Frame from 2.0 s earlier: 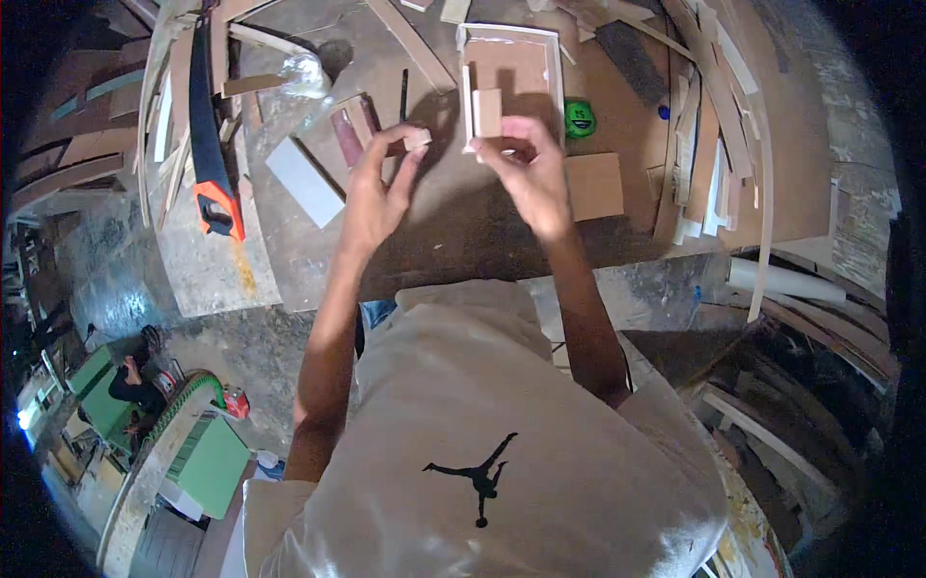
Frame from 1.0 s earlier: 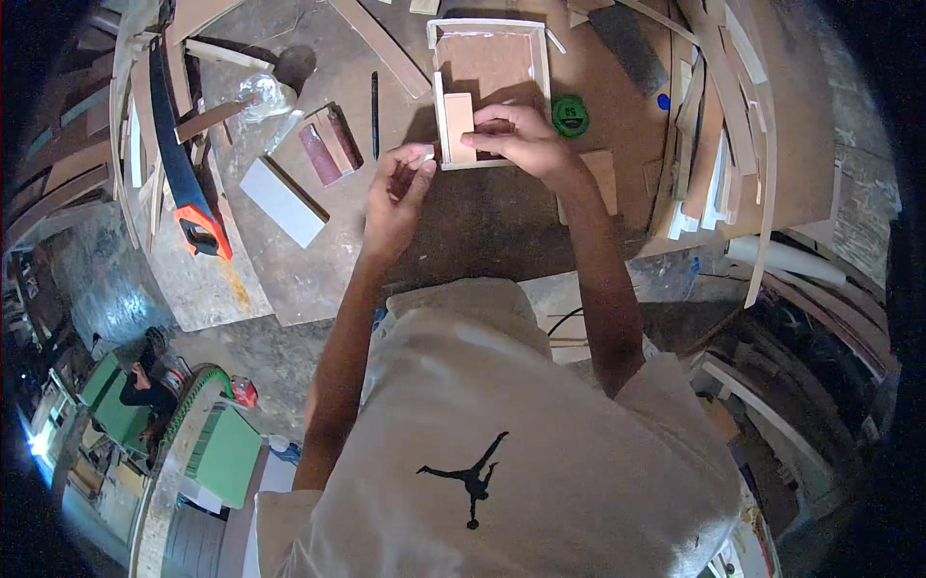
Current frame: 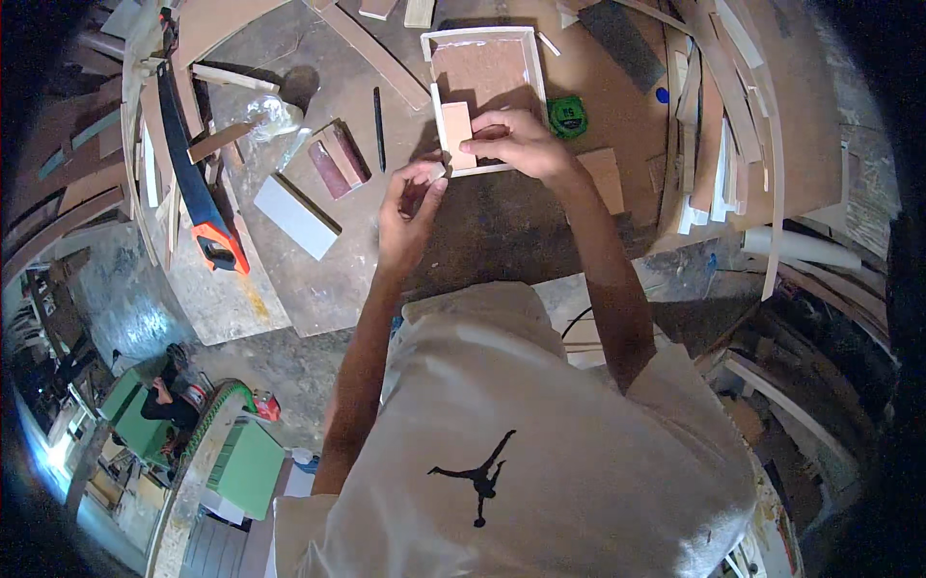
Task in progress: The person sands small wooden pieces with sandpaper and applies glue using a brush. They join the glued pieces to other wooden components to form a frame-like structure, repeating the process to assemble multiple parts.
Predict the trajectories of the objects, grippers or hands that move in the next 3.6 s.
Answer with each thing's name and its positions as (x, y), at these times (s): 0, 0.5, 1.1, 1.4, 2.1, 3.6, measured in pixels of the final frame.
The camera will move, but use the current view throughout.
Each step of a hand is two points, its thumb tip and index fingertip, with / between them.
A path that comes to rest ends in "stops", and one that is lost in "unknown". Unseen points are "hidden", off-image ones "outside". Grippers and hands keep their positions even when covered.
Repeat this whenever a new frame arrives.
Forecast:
small wooden block: (435, 172) (426, 172) (427, 171) (427, 171) (428, 172) (405, 182)
left hand: (440, 185)/(431, 166) (429, 184)/(425, 167) (430, 182)/(424, 167) (431, 183)/(425, 168) (432, 183)/(428, 166) (410, 194)/(401, 177)
right hand: (463, 150)/(465, 144) (462, 152)/(463, 144) (461, 150)/(467, 146) (462, 148)/(466, 147) (463, 151)/(464, 140) (473, 124)/(473, 117)

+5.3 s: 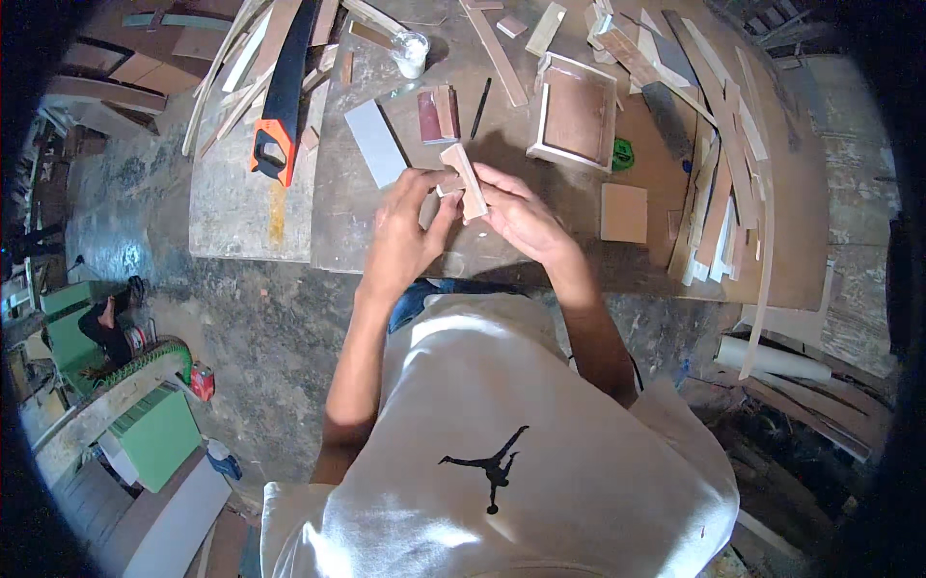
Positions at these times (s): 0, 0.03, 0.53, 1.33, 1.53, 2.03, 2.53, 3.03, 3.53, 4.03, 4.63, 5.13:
flat rectangular wooden piece: (464, 181) (465, 181) (441, 210) stops
small wooden block: (449, 186) (449, 187) (432, 215) (424, 164) (430, 92) (431, 77) (402, 82) (396, 88) (387, 92) (389, 90) (377, 88) (383, 83)
wooden glue spreader stick: (375, 36) (375, 36) (375, 36) (378, 34) (390, 36) (415, 23) (488, 26) (494, 61) (495, 52) (503, 43) (491, 66) (496, 88)
left hand: (455, 201)/(449, 179) (454, 201)/(448, 180) (435, 222)/(432, 209) (431, 172)/(425, 156) (435, 101)/(428, 87) (436, 84)/(430, 74) (410, 92)/(403, 78) (407, 101)/(398, 77) (399, 101)/(390, 79) (377, 100)/(394, 83) (387, 102)/(365, 80) (387, 102)/(367, 91)
right hand: (475, 182)/(450, 165) (474, 183)/(450, 166) (448, 205)/(436, 203) (385, 47)/(390, 29) (388, 46)/(396, 32) (415, 30)/(414, 26) (523, 15)/(512, 21) (537, 45)/(524, 50) (532, 40)/(524, 39) (541, 42)/(536, 30) (518, 77)/(517, 58) (512, 105)/(513, 79)

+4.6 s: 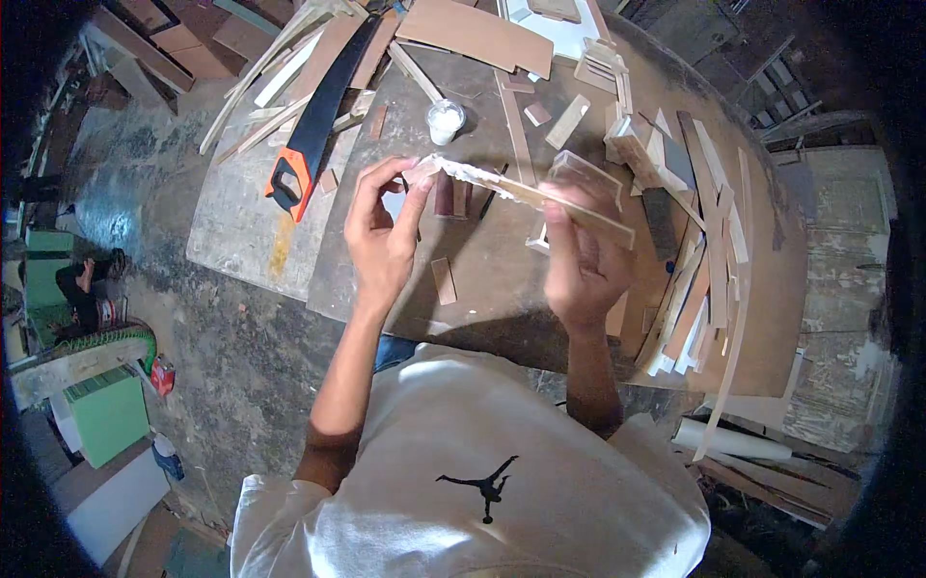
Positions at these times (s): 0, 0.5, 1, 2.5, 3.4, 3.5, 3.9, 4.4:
flat rectangular wooden piece: (443, 280) (443, 280) (443, 280) (443, 280) (443, 280) (443, 280) (445, 274) (447, 258)
small wooden block: (418, 172) (425, 171) (424, 176) (415, 175) (385, 221) (388, 235) (396, 246) (409, 261)
wooden glue spreader stick: (531, 197) (533, 224) (521, 236) (472, 263) (463, 110) stops
left hand: (424, 188)/(409, 161) (425, 189)/(411, 176) (415, 195)/(409, 191) (417, 193)/(398, 181) (390, 234)/(385, 218) (390, 246)/(385, 231) (399, 259)/(394, 241) (408, 280)/(406, 258)
right hand: (549, 208)/(553, 192) (540, 235)/(549, 220) (518, 265)/(534, 249) (481, 290)/(484, 284) (458, 148)/(489, 126) (447, 229)/(470, 201) (439, 290)/(454, 260) (475, 259)/(452, 239)

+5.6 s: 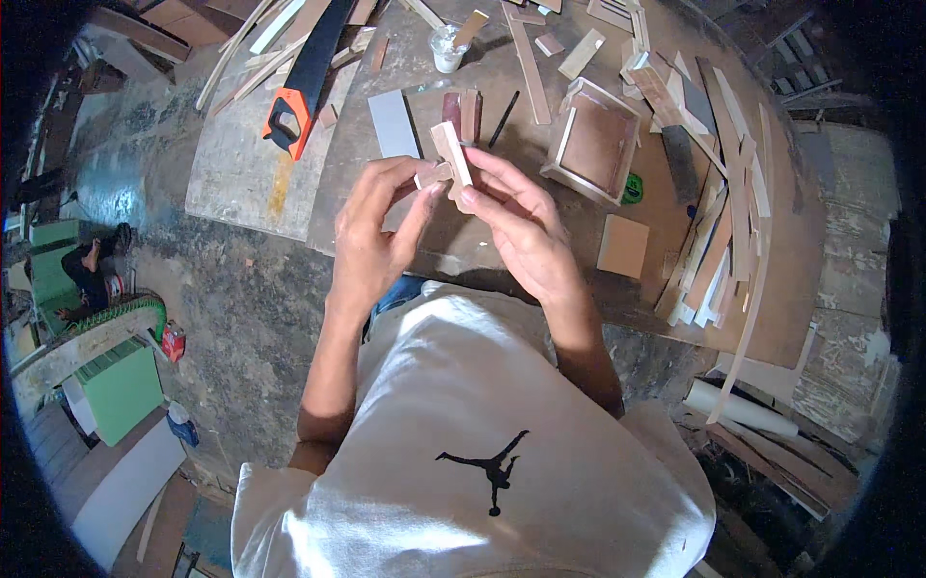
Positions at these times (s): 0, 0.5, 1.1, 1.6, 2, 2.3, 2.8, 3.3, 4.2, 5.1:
flat rectangular wooden piece: (454, 165) (452, 163) (451, 166) (452, 167) (454, 167) (455, 166) (456, 162) (461, 171) (472, 178) (421, 150)
small wooden block: (433, 176) (433, 175) (435, 178) (437, 177) (440, 177) (440, 177) (442, 173) (452, 158) (466, 150) (431, 141)
left hand: (432, 194)/(427, 165) (435, 193)/(426, 167) (436, 194)/(429, 169) (438, 196)/(432, 168) (441, 194)/(435, 169) (441, 194)/(436, 166) (444, 192)/(436, 165) (455, 214)/(411, 123) (453, 196)/(440, 162) (389, 152)/(397, 142)
right hand: (469, 195)/(461, 153) (469, 192)/(459, 154) (472, 191)/(459, 155) (473, 192)/(460, 155) (475, 192)/(463, 155) (475, 191)/(462, 156) (476, 189)/(463, 153) (494, 172)/(468, 143) (502, 155)/(465, 166) (471, 192)/(450, 188)

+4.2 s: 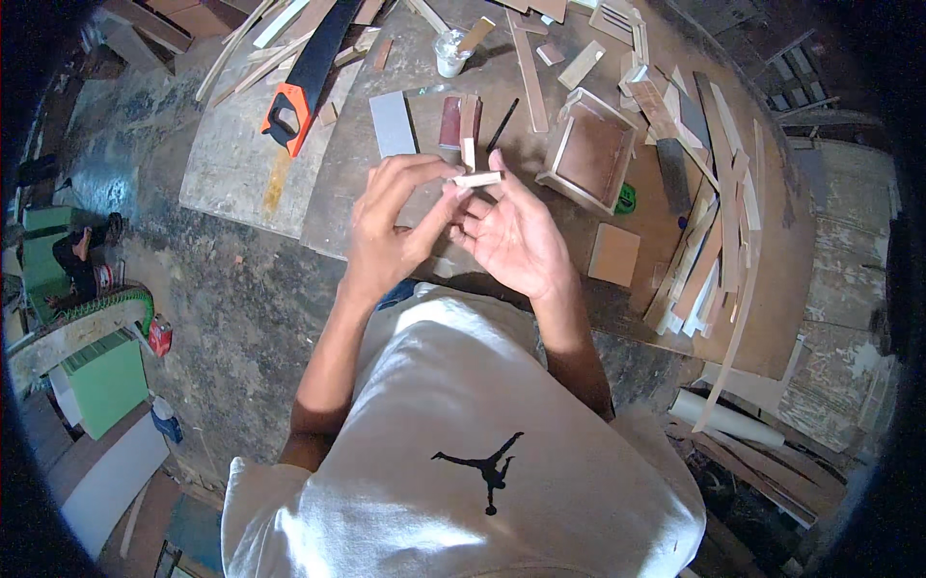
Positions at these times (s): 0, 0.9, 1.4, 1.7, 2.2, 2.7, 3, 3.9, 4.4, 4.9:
flat rectangular wooden piece: (476, 181) (427, 146) (392, 159) (358, 196) (354, 216) (393, 191) (395, 190) (440, 216) (463, 189) (458, 172)
small wooden block: (469, 153) (435, 143) (415, 137) (374, 167) (376, 197) (372, 195) (378, 195) (445, 236) (461, 214) (461, 182)
left hand: (454, 198)/(443, 164) (392, 151)/(400, 142) (379, 161)/(392, 140) (346, 197)/(355, 154) (342, 217)/(349, 172) (378, 216)/(369, 138) (404, 228)/(370, 145) (427, 254)/(427, 204) (435, 219)/(430, 182) (474, 205)/(435, 131)
right hand: (504, 161)/(466, 169) (472, 195)/(451, 190) (461, 202)/(440, 194) (433, 227)/(413, 209) (422, 232)/(410, 220) (434, 212)/(432, 204) (438, 211)/(436, 203) (472, 196)/(465, 172) (508, 193)/(507, 173) (508, 179)/(506, 164)

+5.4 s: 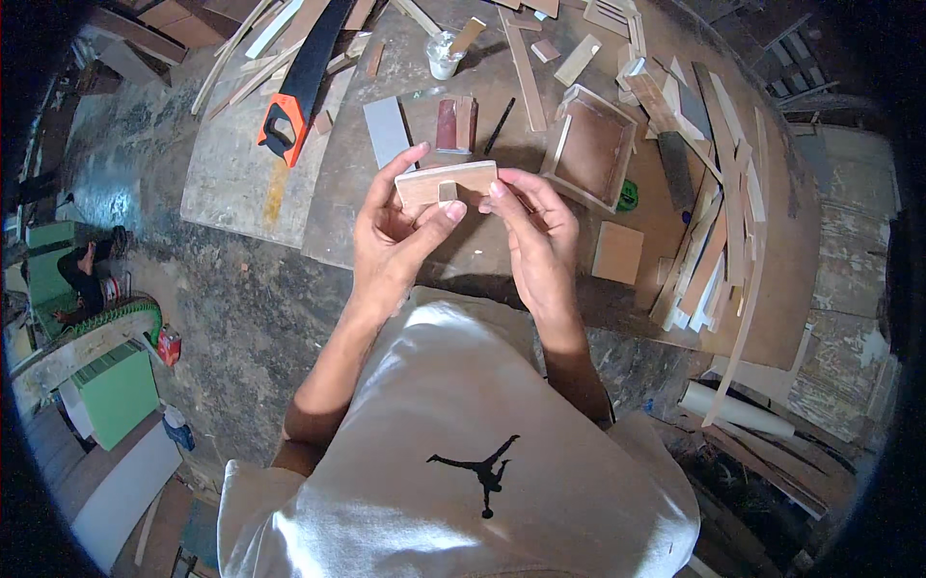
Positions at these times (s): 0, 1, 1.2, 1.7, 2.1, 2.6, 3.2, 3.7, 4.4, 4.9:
flat rectangular wooden piece: (447, 184) (427, 195) (421, 193) (410, 181) (402, 166) (404, 156) (396, 153) (339, 156) (328, 161) (331, 167)
small wooden block: (449, 192) (427, 201) (422, 195) (419, 180) (411, 172) (411, 165) (384, 159) (332, 159) (323, 166) (326, 173)
left hand: (459, 211)/(429, 148) (432, 214)/(395, 162) (399, 197)/(390, 166) (410, 200)/(370, 153) (419, 178)/(373, 138) (420, 170)/(379, 127) (381, 151)/(370, 123) (328, 157)/(315, 139) (319, 165)/(304, 142) (320, 175)/(302, 146)
right hand: (500, 191)/(496, 173) (481, 197)/(479, 177) (460, 202)/(462, 185) (456, 196)/(453, 185) (448, 187)/(446, 175) (449, 182)/(447, 171) (445, 175)/(446, 167) (419, 106)/(420, 95) stops

